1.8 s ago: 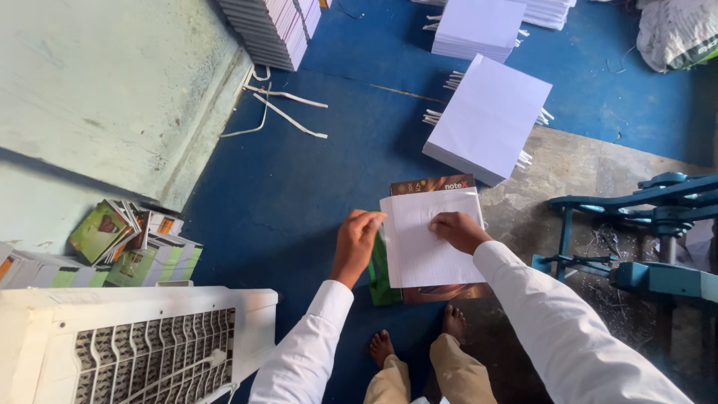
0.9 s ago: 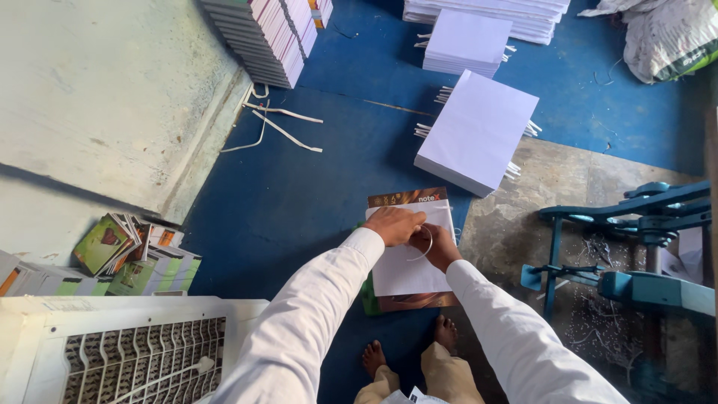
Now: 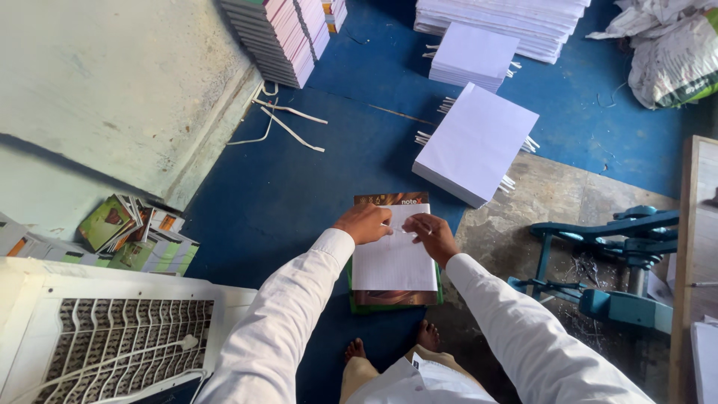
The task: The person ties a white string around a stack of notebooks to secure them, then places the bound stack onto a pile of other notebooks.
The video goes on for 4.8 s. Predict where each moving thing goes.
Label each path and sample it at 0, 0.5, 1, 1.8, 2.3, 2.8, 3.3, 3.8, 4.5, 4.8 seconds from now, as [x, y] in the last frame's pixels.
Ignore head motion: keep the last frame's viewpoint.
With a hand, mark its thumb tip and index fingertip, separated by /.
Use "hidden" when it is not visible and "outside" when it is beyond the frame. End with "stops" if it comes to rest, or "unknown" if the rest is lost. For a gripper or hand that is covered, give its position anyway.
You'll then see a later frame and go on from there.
white string: [402, 228] [405, 227] [409, 220] [411, 209] [405, 223] [406, 225] [406, 228] [405, 232] [399, 237] [399, 235]
left hand: [391, 231]/[384, 226] [373, 229]/[379, 236] [385, 243]/[384, 229] [381, 226]/[378, 222] [386, 226]/[388, 227] [397, 225]/[385, 224] [393, 238]/[390, 227] [388, 229]/[394, 232] [397, 238]/[396, 234] [391, 236]/[392, 233]
right hand: [410, 220]/[407, 223] [422, 221]/[417, 224] [422, 225]/[420, 227] [422, 218]/[420, 223] [421, 221]/[420, 225] [417, 221]/[415, 224] [417, 219]/[416, 222] [410, 223]/[413, 231] [398, 249]/[402, 243] [408, 230]/[412, 231]

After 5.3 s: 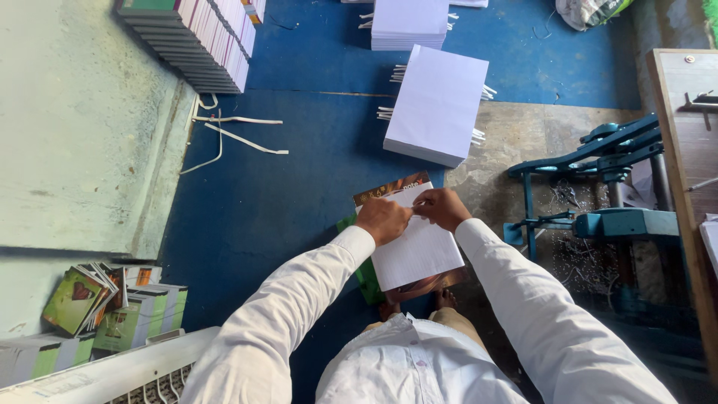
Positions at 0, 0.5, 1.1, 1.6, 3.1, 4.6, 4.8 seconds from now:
left hand: [405, 216]/[405, 217] [403, 213]/[405, 212] [400, 216]/[389, 216] [385, 221]/[379, 222] [372, 212]/[356, 215] [397, 223]/[383, 226] [394, 224]/[380, 228]
right hand: [414, 208]/[417, 206] [410, 227]/[420, 229] [430, 216]/[429, 222] [437, 222]/[436, 226] [438, 218]/[427, 220] [423, 201]/[433, 215] [420, 203]/[428, 217]

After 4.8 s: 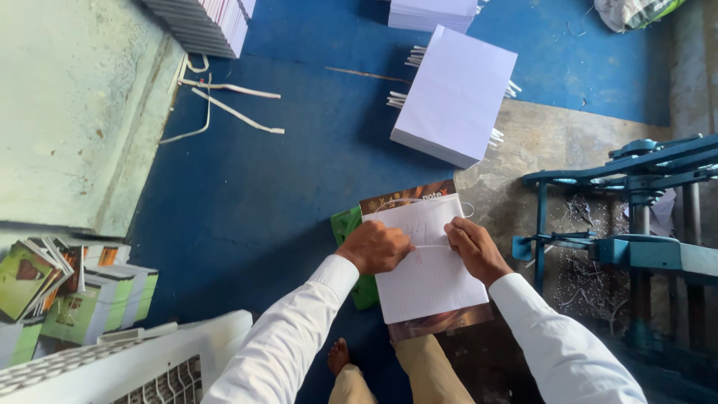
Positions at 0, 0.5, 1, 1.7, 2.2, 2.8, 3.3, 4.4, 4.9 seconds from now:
white string: [431, 246] [422, 240] [422, 240] [430, 195] [432, 235] [434, 245] [433, 243] [443, 251] [436, 251]
left hand: [413, 248]/[395, 250] [402, 240]/[395, 245] [406, 234]/[391, 236] [462, 232]/[456, 226] [467, 285]/[461, 275] [468, 263]/[463, 260] [470, 262]/[463, 262] [469, 265]/[465, 258] [465, 267]/[463, 262]
right hand: [449, 226]/[456, 244] [440, 222]/[447, 233] [439, 244]/[443, 251] [389, 274]/[387, 266] [390, 255]/[392, 244] [385, 259]/[387, 245] [382, 279]/[386, 258] [448, 242]/[455, 244] [438, 247]/[452, 244]

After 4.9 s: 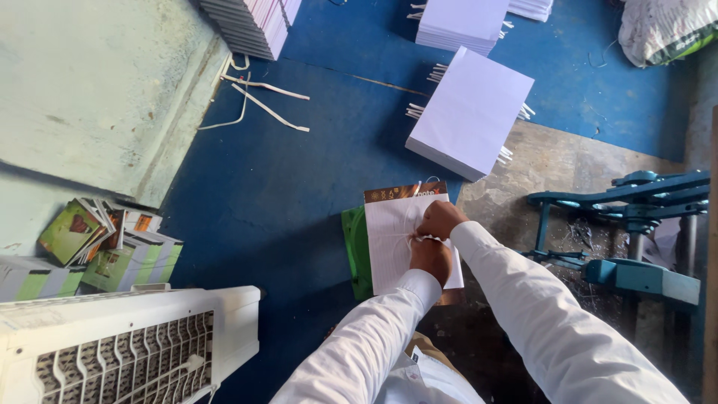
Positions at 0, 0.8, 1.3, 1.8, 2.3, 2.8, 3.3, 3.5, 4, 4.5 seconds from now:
white string: [416, 237] [411, 231] [414, 230] [415, 227] [415, 226] [420, 229] [427, 232] [444, 236] [441, 238] [423, 236]
left hand: [438, 253]/[438, 250] [394, 250]/[393, 242] [404, 238]/[399, 235] [405, 229]/[400, 238] [407, 230]/[404, 228] [405, 224]/[403, 225] [408, 229]/[404, 224] [411, 234]/[404, 225] stops
right hand: [417, 233]/[431, 232] [416, 233]/[432, 237] [423, 231]/[431, 237] [410, 232]/[427, 237] [417, 232]/[430, 236] [422, 233]/[430, 238] [452, 210]/[439, 215] [519, 200]/[503, 207] [504, 231]/[521, 241] [433, 252]/[434, 247]

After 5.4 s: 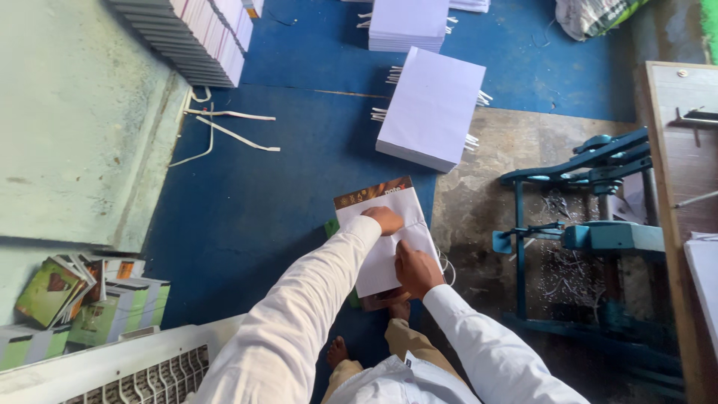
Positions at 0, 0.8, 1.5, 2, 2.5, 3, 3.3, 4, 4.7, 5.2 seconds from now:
stack of notebooks with white sheet on top: [389, 241] [392, 237] [387, 236] [386, 237] [384, 240] [381, 244] [375, 239] [356, 259] [331, 271] [325, 278]
white string: [402, 235] [395, 229] [396, 251] [395, 248] [397, 264] [389, 281] [385, 284] [367, 285] [342, 303] [345, 258]
left hand: [396, 219]/[390, 222] [410, 205]/[404, 209] [401, 220]/[402, 225] [396, 224]/[388, 224] [398, 229]/[384, 234] [392, 228]/[385, 234] [387, 229]/[376, 237] [360, 249]/[347, 261] [328, 265]/[313, 281] [313, 272]/[300, 289]
right hand: [399, 257]/[401, 253] [395, 255]/[398, 253] [398, 266]/[401, 266] [403, 271]/[403, 272] [408, 289]/[408, 292] [396, 309]/[390, 318] [391, 309]/[383, 313] [389, 314]/[383, 317] [410, 306]/[410, 307] [414, 278]/[406, 280]

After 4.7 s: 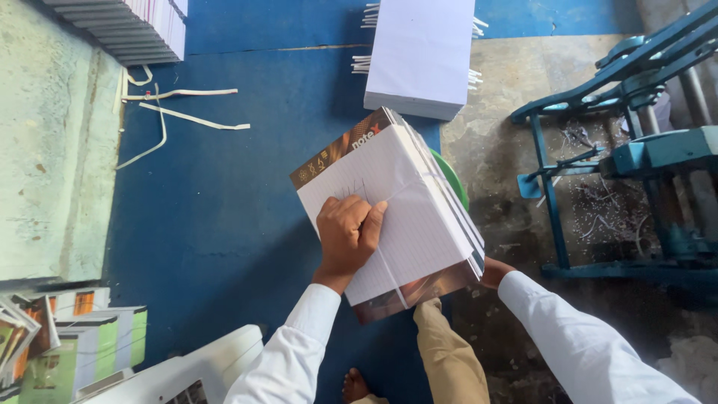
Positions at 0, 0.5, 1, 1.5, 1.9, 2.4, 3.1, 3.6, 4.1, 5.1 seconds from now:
stack of notebooks with white sheet on top: [384, 213] [376, 226] [377, 231] [390, 229] [389, 219] [396, 205] [421, 192] [419, 186] stops
white string: [387, 267] [378, 211] [375, 213] [388, 217] [396, 212] [392, 177] [400, 144] [415, 145] [412, 160] [429, 157]
left hand: [381, 202]/[362, 230] [361, 216]/[345, 245] [349, 221]/[334, 248] [360, 213]/[342, 243] [365, 206]/[350, 230] [389, 190]/[376, 209] [425, 157]/[412, 177] [422, 151]/[414, 168] [393, 135]/[402, 148] [414, 152]/[413, 157]
right hand: [458, 261]/[456, 262] [456, 227]/[444, 233] [452, 207]/[451, 207] [424, 140]/[428, 142] [387, 129]/[396, 116] [357, 119]/[359, 104] [365, 81]/[368, 83] [381, 95]/[383, 96] [412, 132]/[408, 133] [432, 168]/[427, 163]

